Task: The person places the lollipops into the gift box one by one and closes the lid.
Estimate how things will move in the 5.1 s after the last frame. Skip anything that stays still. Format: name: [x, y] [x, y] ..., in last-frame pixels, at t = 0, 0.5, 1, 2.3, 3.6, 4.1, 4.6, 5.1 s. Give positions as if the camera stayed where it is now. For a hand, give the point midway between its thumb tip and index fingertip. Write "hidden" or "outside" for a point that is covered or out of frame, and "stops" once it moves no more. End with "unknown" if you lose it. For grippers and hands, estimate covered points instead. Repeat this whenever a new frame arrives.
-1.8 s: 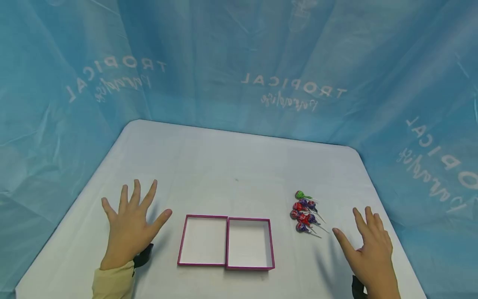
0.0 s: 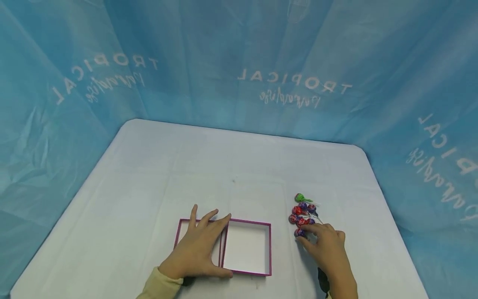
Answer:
purple and red lollipop: [300, 233] [299, 235] [301, 234] [278, 231] [247, 238] [240, 251] [237, 250] [236, 253]
right hand: [301, 235] [299, 237] [301, 236] [276, 234] [246, 242] [238, 254] [235, 255] [233, 257]

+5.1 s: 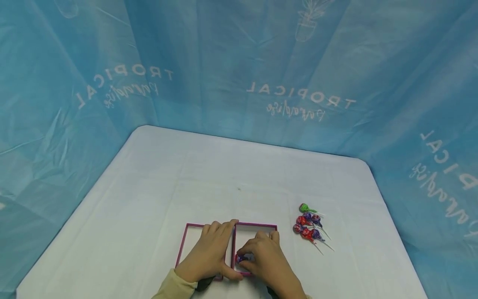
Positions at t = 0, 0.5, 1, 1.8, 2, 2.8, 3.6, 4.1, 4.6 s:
right hand: [238, 263] [239, 263] [239, 263] [242, 259] [246, 253] [271, 236] [304, 225] [310, 229] [312, 233]

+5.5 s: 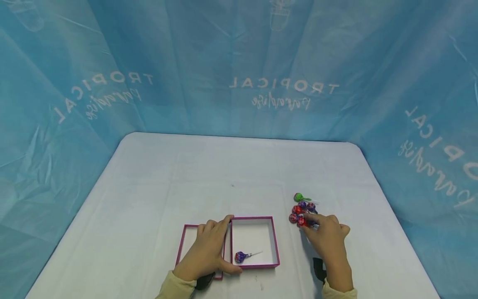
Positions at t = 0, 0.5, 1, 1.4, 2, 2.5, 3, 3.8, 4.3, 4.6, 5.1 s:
red lollipop: [302, 222] [301, 222] [300, 223] [300, 223] [288, 217] [268, 221] [252, 230] [241, 238] [241, 242] stops
right hand: [305, 222] [303, 223] [302, 225] [301, 224] [287, 220] [269, 223] [252, 232] [240, 241] [240, 244] stops

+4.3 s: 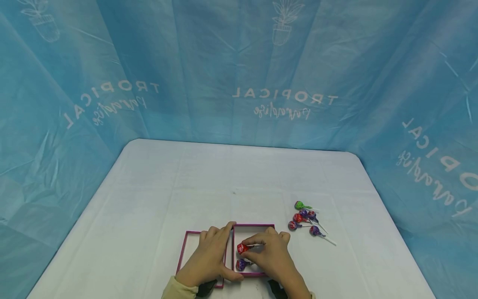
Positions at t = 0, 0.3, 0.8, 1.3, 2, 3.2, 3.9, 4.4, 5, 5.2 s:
right hand: [241, 250] [241, 252] [240, 253] [240, 253] [241, 254] [243, 245] [260, 235] [278, 226] [301, 223] [310, 224]

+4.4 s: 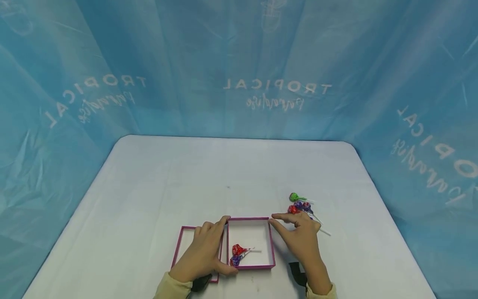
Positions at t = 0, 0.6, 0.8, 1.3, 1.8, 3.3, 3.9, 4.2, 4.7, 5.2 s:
right hand: [272, 221] [295, 216] [304, 217] [314, 222] [316, 225] [316, 226] [313, 226] [312, 226] [312, 225] [306, 223]

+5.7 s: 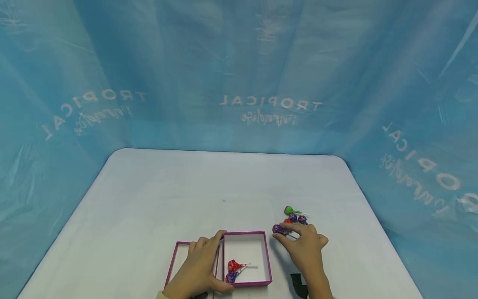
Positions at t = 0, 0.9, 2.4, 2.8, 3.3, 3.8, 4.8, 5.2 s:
purple lollipop: [278, 230] [248, 242] [234, 252] stops
right hand: [279, 232] [247, 244] [233, 254] [233, 255] [233, 254] [234, 255] [245, 242] [258, 235]

